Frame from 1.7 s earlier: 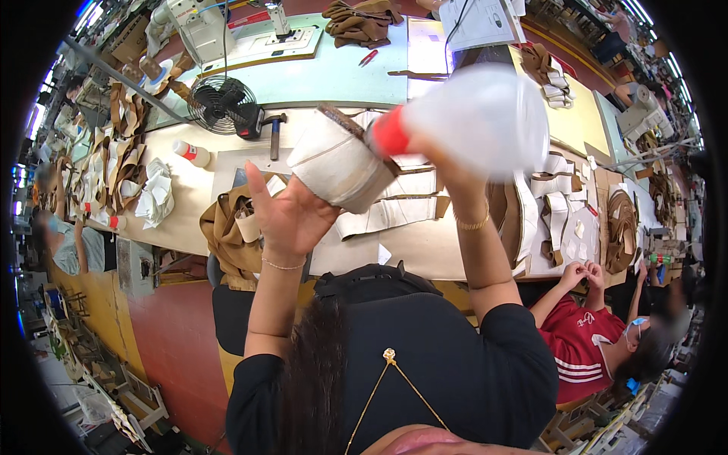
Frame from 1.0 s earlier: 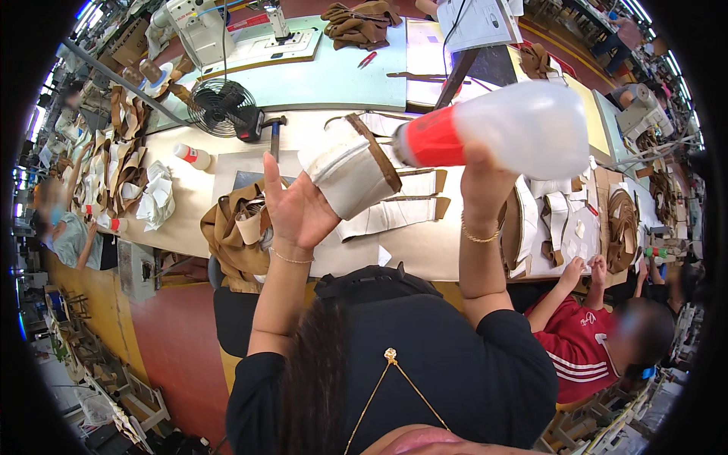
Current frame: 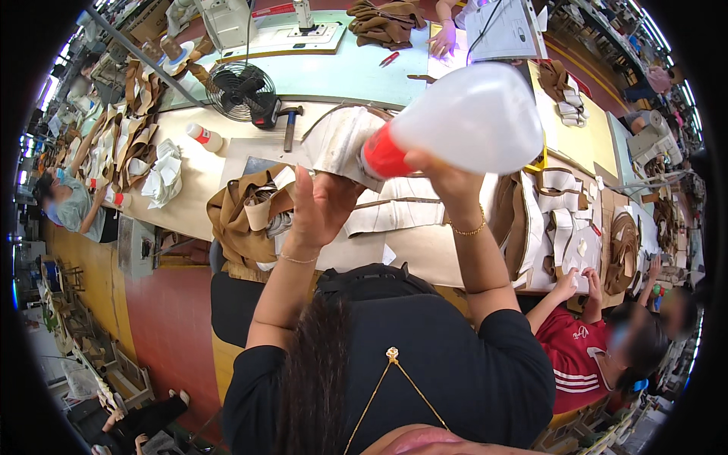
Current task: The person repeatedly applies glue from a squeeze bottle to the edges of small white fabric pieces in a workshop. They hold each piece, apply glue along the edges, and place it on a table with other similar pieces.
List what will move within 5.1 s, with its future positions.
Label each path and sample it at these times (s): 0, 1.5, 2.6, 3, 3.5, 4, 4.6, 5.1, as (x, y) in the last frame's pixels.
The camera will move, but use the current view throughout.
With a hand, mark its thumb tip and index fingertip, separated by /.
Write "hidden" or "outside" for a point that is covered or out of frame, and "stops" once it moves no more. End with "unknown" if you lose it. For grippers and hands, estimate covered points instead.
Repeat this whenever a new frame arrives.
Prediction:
translucent glue bottle with red neck: (455, 125) (485, 193) (486, 97) (463, 99) (464, 189) (456, 123) (487, 166) (494, 183)
white fabric strip with brown edge: (339, 142) (351, 172) (361, 162) (359, 151) (345, 137) (344, 130) (357, 142) (370, 144)
left hand: (285, 167)/(361, 141) (254, 160)/(351, 137) (285, 179)/(362, 147) (251, 153)/(370, 122) (238, 151)/(357, 113) (326, 186)/(376, 156) (382, 199)/(388, 185) (251, 154)/(373, 121)
right hand: (410, 139)/(435, 101) (429, 154)/(452, 118) (421, 123)/(440, 81) (394, 145)/(412, 87) (393, 181)/(396, 136) (382, 168)/(391, 130) (397, 192)/(425, 123) (443, 156)/(464, 125)

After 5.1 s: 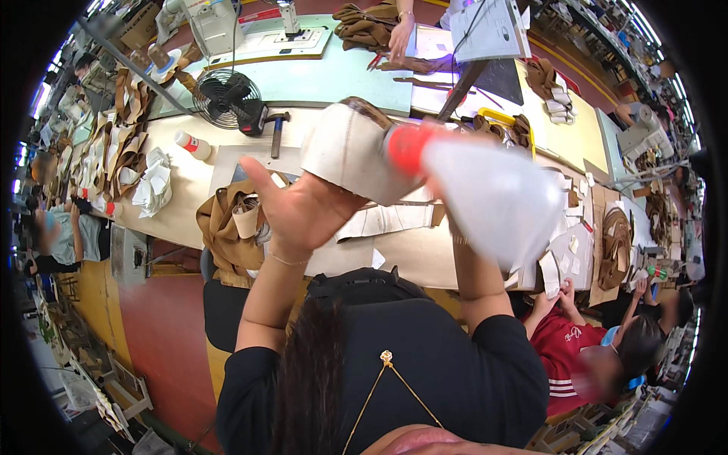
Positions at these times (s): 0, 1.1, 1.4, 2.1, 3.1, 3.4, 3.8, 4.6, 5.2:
translucent glue bottle with red neck: (478, 188) (493, 124) (490, 119) (473, 110) (456, 212) (451, 175) (472, 160) (457, 170) (483, 146)
white fabric strip with brown edge: (353, 150) (366, 164) (366, 167) (375, 166) (379, 154) (374, 151) (370, 155) (368, 189) (374, 166)
left hand: (235, 163)/(356, 127) (282, 151)/(355, 145) (280, 150)/(356, 145) (272, 153)/(363, 148) (272, 150)/(376, 134) (273, 151)/(384, 138) (259, 155)/(366, 132) (273, 189)/(377, 166) (316, 168)/(352, 144)
right hand: (425, 162)/(447, 129) (429, 134)/(445, 107) (433, 126)/(447, 102) (425, 127)/(434, 107) (409, 197)/(429, 151) (397, 175)/(413, 138) (426, 162)/(439, 136) (409, 165)/(426, 143) (512, 145)/(451, 126)

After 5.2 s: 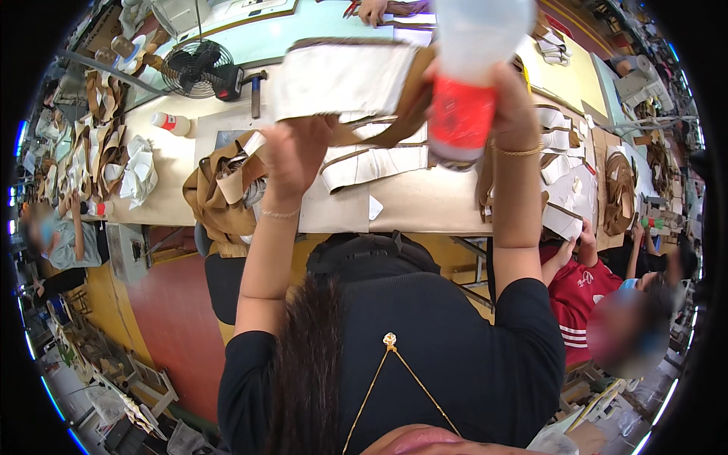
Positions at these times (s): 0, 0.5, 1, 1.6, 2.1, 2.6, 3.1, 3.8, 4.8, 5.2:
translucent glue bottle with red neck: (475, 63) (549, 146) (452, 174) (472, 157) (412, 148) (277, 181) (255, 207) (428, 107) (435, 123) (474, 70)
white fabric strip with brown edge: (347, 82) (429, 178) (381, 198) stops
white fabric strip with brown edge: hidden hidden hidden hidden hidden (246, 203) (229, 230) (274, 162) (297, 121) (317, 135)
bundle of brown and white fabric strips: (227, 184) (227, 184) (227, 184) (233, 189) (241, 185) (213, 196) stops
left hand: (288, 106)/(330, 81) (384, 222)/(369, 196) (362, 239)/(352, 222) (270, 144)/(260, 135) (200, 165)/(197, 149) (264, 233)/(237, 221) (199, 214)/(223, 193) (234, 141)/(252, 123) (202, 127)/(277, 80) (215, 122)/(297, 87)
right hand: (509, 57)/(437, 47) (561, 154)/(530, 144) (448, 173)/(450, 181) (471, 156)/(466, 153) (410, 154)/(404, 144) (279, 160)/(255, 192) (270, 219)/(247, 211) (322, 116)/(352, 65) (335, 144)/(355, 90) (408, 87)/(430, 60)

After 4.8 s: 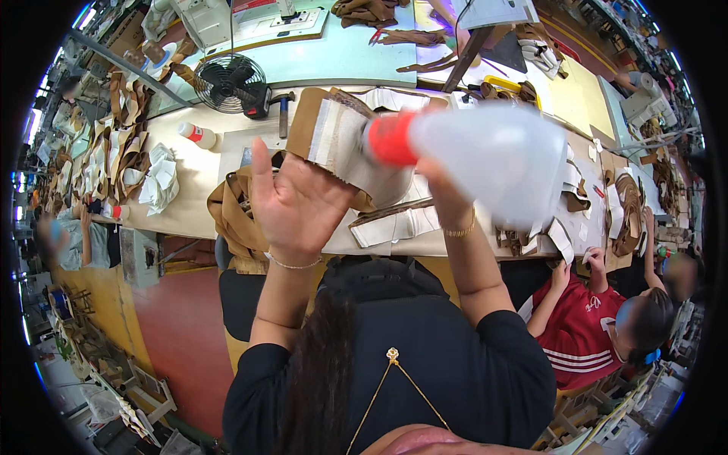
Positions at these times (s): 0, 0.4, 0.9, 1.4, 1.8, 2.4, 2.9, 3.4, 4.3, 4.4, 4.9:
translucent glue bottle with red neck: (472, 154) (503, 107) (537, 116) (481, 161) (497, 147) (479, 137) (442, 149) (450, 144) (484, 56) (519, 75) (489, 111)
white fabric strip with brown edge: (347, 146) (364, 160) (355, 161) (342, 168) (336, 193) (340, 182) (332, 149) (336, 150) (367, 153) (359, 136) (352, 159)
left hand: (254, 142)/(329, 106) (268, 139)/(345, 113) (260, 128)/(332, 112) (259, 141)/(332, 123) (257, 162)/(331, 140) (267, 170)/(335, 147) (262, 159)/(372, 144) (248, 160)/(367, 137) (305, 186)/(363, 145) (248, 129)/(357, 116) (279, 171)/(339, 139)
right hand: (386, 169)/(404, 121) (449, 121)/(466, 97) (520, 116)/(532, 98) (425, 152)/(450, 104) (450, 172)/(477, 113) (417, 142)/(438, 97) (378, 173)/(396, 117) (397, 141)/(408, 109) (427, 73)/(448, 50) (478, 80)/(492, 64) (441, 129)/(455, 92)

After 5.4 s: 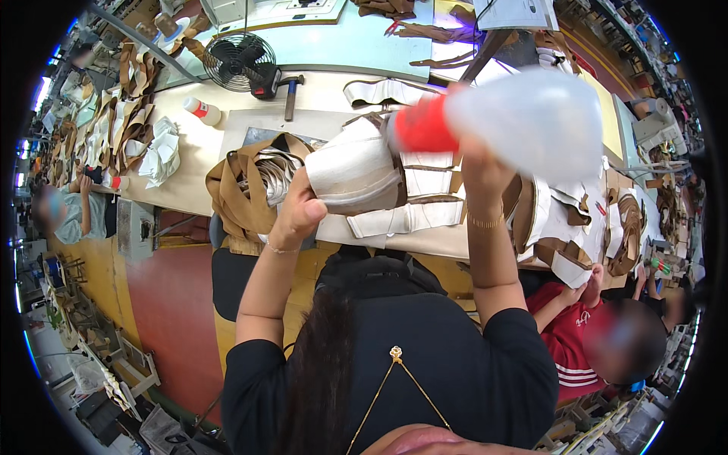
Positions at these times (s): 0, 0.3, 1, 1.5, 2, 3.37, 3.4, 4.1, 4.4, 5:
translucent glue bottle with red neck: (503, 123) (499, 119) (483, 180) (505, 130) (541, 167) (471, 123) (473, 108) (526, 91) (521, 100) (481, 173)
white fabric strip with brown edge: (355, 168) (360, 149) (351, 132) (371, 145) (374, 159) (364, 152) (363, 146) (376, 147) (371, 153) (363, 145)
left hand: (312, 207)/(349, 150) (360, 240)/(366, 146) (271, 174)/(384, 123) (270, 181)/(376, 135) (257, 137)/(371, 127) (260, 149)/(378, 134) (249, 146)/(379, 127) (252, 140)/(371, 121) (258, 145)/(369, 131) (297, 118)/(374, 117)
right hand: (463, 125)/(480, 93) (472, 136)/(485, 100) (412, 177)/(421, 133) (447, 128)/(481, 96) (473, 145)/(495, 122) (394, 154)/(415, 99) (397, 153)/(416, 99) (498, 88)/(498, 78) (463, 108)/(484, 80) (420, 151)/(430, 111)

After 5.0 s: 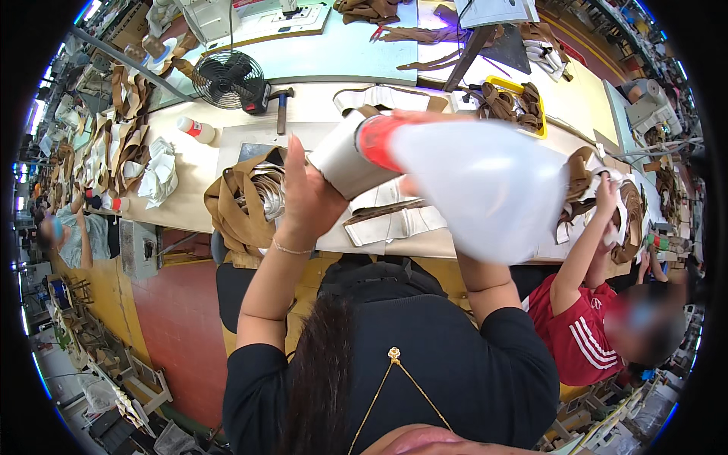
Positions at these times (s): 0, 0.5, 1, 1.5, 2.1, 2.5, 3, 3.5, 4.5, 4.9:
translucent glue bottle with red neck: (469, 176) (500, 103) (461, 68) (461, 189) (481, 146) (520, 110) (526, 131) (487, 117) (466, 199) (492, 113)
white fabric strip with brown edge: (350, 156) (347, 166) (353, 172) (345, 146) (355, 154) (359, 174) (354, 177) (362, 173) (356, 160) (354, 173)
left hand: (283, 135)/(361, 126) (389, 232)/(380, 158) (388, 245)/(388, 173) (294, 166)/(366, 151) (272, 185)/(382, 144) (398, 258)/(389, 174) (385, 257)/(371, 174) (273, 159)/(362, 148) (277, 147)/(379, 142) (381, 245)/(376, 170)
right hand: (406, 159)/(413, 117) (459, 119)/(468, 82) (402, 96)/(405, 75) (414, 202)/(425, 141) (413, 129)/(429, 103) (463, 111)/(476, 87) (478, 143)/(492, 106) (425, 141)/(449, 106) (403, 194)/(418, 143) (438, 127)/(451, 102)

